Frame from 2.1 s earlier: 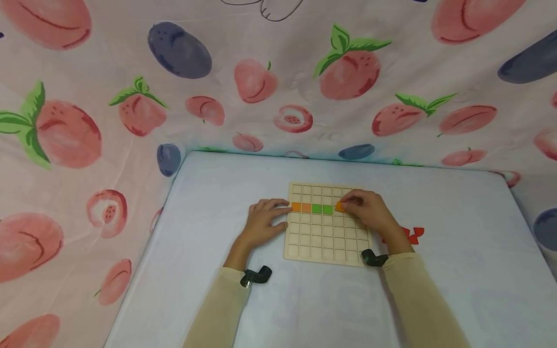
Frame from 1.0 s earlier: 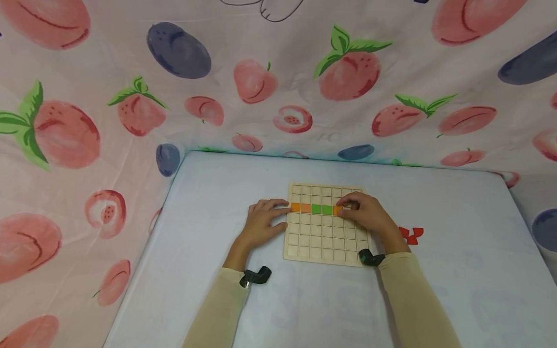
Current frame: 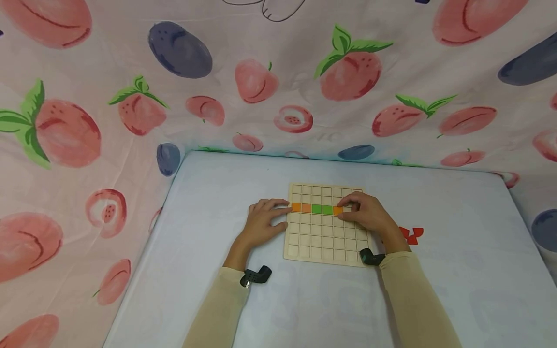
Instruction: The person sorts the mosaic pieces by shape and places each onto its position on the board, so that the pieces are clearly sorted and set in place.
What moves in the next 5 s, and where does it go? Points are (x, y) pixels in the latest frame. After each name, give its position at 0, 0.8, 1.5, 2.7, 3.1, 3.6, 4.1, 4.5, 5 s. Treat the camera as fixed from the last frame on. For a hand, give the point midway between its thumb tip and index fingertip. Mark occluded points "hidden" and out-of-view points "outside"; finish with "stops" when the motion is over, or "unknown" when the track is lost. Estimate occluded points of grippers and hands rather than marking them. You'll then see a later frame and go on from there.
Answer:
orange square tile: hidden (383, 230) (383, 230) (381, 216) (371, 211) (355, 210) (349, 208) stops
right hand: (339, 211) (365, 205) (382, 225) (382, 213) (373, 208) (358, 205) (352, 205) stops

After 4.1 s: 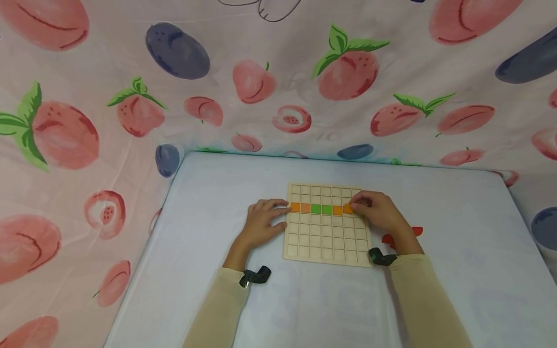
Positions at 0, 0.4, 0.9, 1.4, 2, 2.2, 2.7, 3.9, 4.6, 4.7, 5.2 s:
right hand: (351, 205) (351, 206) (350, 207) (350, 207) (350, 208) (350, 211) (351, 211) (390, 222) stops

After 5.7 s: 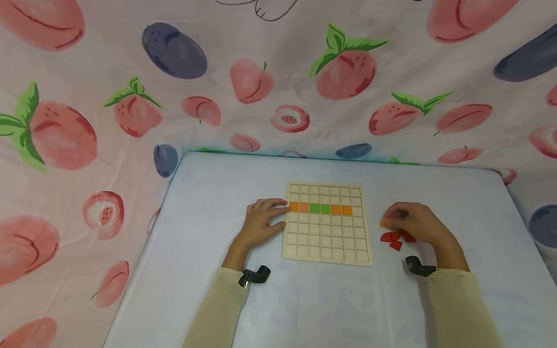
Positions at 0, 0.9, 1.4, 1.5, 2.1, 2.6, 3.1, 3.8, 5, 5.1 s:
light orange square tile: (385, 222) (365, 210) (359, 208) stops
red quarter-circle tile: (416, 229) (416, 229) (416, 229) (416, 229) (416, 229) (416, 229) (416, 229) (416, 229) (404, 221) (399, 218)
right hand: (383, 221) (364, 207) (358, 205) (357, 206) (358, 208) (358, 211) (359, 211) (389, 207) (401, 224) (394, 220)

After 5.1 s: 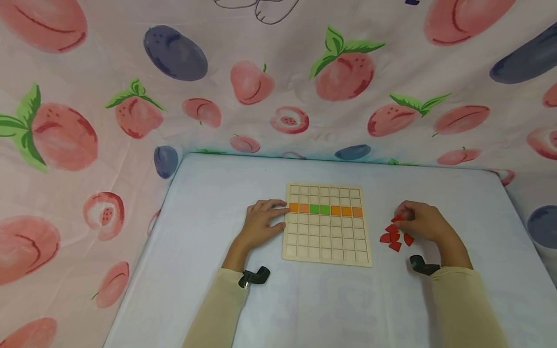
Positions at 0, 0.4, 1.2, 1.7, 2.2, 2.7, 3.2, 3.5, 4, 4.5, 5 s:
red quarter-circle tile: (398, 218) (357, 210) (319, 213) (297, 217) stops
right hand: (394, 221) (355, 212) (320, 212) (301, 213) (296, 215) (296, 216) (296, 216) (296, 216) (297, 217) (311, 216) (365, 210)

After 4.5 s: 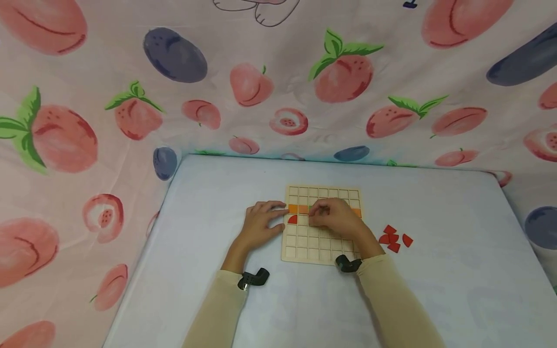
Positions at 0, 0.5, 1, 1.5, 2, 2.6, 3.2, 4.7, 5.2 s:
red quarter-circle tile: (407, 241) (407, 241) (407, 241) (407, 239) (401, 233) (393, 226) (349, 219) (305, 213) (304, 218)
right hand: (311, 217) (364, 211) (398, 228) (402, 237) (399, 234) (395, 228) (348, 214) (308, 211) (306, 214)

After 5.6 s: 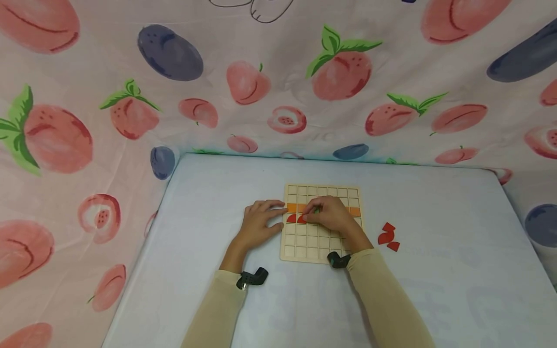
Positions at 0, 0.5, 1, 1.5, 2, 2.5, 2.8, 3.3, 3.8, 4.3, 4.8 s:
right hand: (304, 216) (304, 216) (305, 218) (306, 219) (314, 215) (340, 211) (361, 209) (385, 218) (390, 225) (385, 226) (385, 225)

